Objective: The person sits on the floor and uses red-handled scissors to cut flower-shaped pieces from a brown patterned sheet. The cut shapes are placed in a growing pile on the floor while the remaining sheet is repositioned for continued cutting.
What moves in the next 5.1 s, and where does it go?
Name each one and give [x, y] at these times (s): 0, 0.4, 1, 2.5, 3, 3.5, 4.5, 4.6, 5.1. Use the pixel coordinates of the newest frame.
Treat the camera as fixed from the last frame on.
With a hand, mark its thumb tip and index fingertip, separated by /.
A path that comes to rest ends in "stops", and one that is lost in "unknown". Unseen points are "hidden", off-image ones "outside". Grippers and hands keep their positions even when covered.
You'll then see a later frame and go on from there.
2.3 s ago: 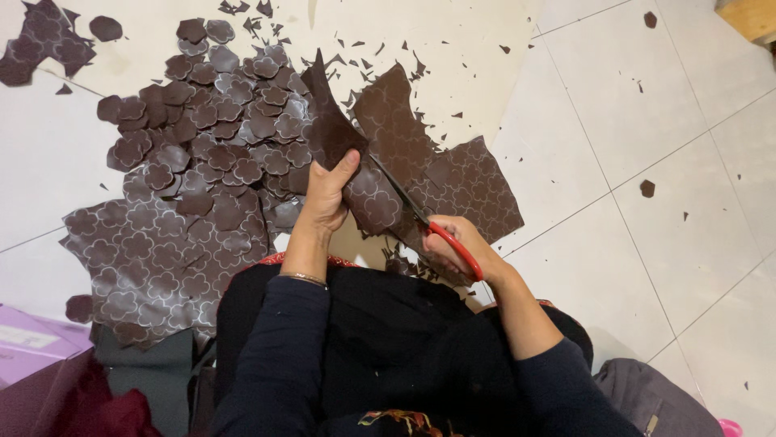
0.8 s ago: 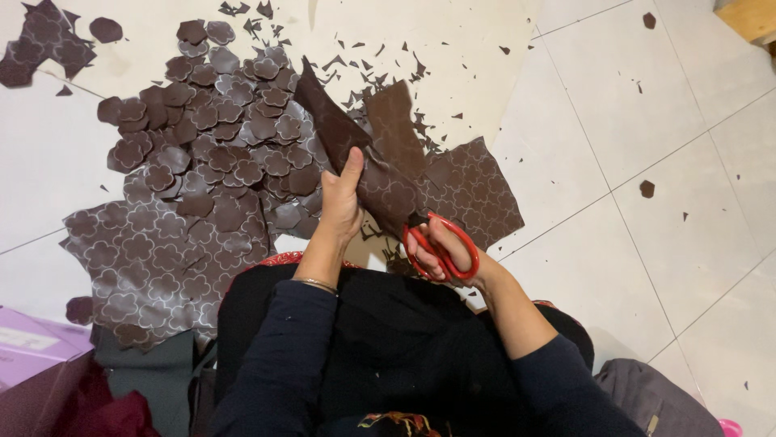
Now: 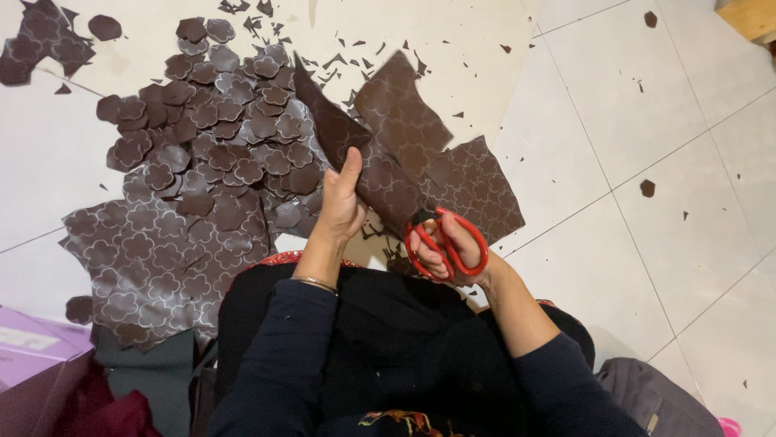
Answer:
red-handled scissors: [424, 218] [427, 219] [424, 220] [468, 176] [484, 165] [493, 161] [480, 152] [479, 152] [473, 155]
small brown patterned sheet: [400, 112] [397, 120] [404, 121] [399, 180] [399, 180] [408, 176] [401, 185] [395, 175] [396, 192]
left hand: [352, 152]/[367, 142] [356, 155]/[368, 148] [360, 156]/[370, 145] [363, 166]/[307, 137] [403, 191]/[416, 160] [415, 158]/[417, 153] [399, 203]/[375, 148] [391, 198]/[365, 138] [387, 202]/[396, 187]
right hand: [455, 208]/[416, 249] [447, 218]/[417, 249] [437, 215]/[422, 252] [488, 168]/[452, 200] [506, 152]/[466, 180] [505, 149]/[472, 173] [431, 176]/[444, 173] stops

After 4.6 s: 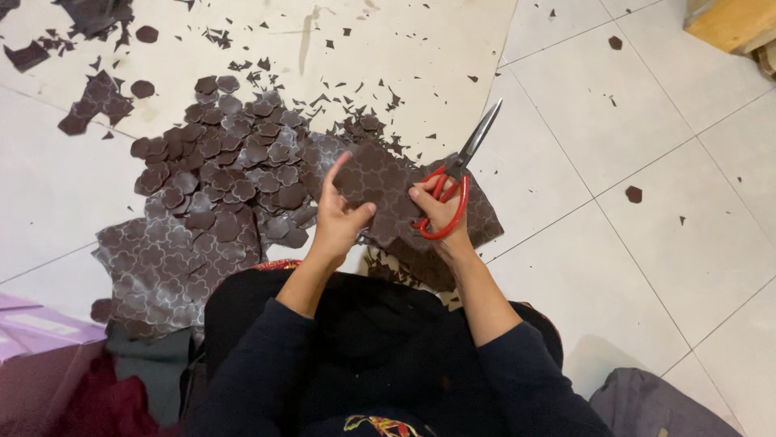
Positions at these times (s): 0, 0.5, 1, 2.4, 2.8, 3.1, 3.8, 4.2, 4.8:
red-handled scissors: [456, 168] [451, 170] [420, 191] [393, 211] [392, 211] [392, 211] [392, 210] [392, 210] [380, 224]
small brown patterned sheet: [378, 192] [381, 208] [338, 160] [354, 166] [353, 166] [352, 166] [349, 165] [347, 164] [323, 167]
left hand: [372, 210]/[348, 160] [370, 216]/[382, 204] [334, 167]/[335, 164] [364, 183]/[365, 177] [363, 183]/[364, 177] [364, 183]/[364, 177] [362, 183]/[362, 176] [358, 180]/[358, 174] [322, 177]/[305, 164]
right hand: [413, 192]/[424, 191] [414, 195]/[426, 190] [409, 201]/[410, 209] [394, 220]/[387, 233] [397, 221]/[389, 235] [397, 222]/[390, 237] [396, 218]/[395, 238] [395, 219]/[396, 239] [379, 238]/[380, 252]

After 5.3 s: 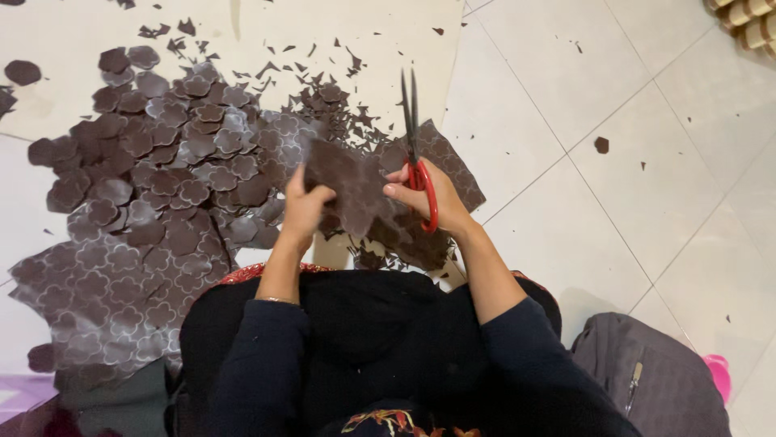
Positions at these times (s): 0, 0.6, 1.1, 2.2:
red-handled scissors: [413, 160] [432, 151] [405, 161] [367, 198]
small brown patterned sheet: [347, 185] [384, 158] [318, 128] [310, 131]
left hand: [333, 186]/[330, 158] [361, 184]/[344, 168] [332, 165]/[316, 132] [341, 168]/[309, 134]
right hand: [388, 192]/[401, 184] [397, 170]/[412, 169] [389, 174]/[392, 180] [362, 212]/[367, 217]

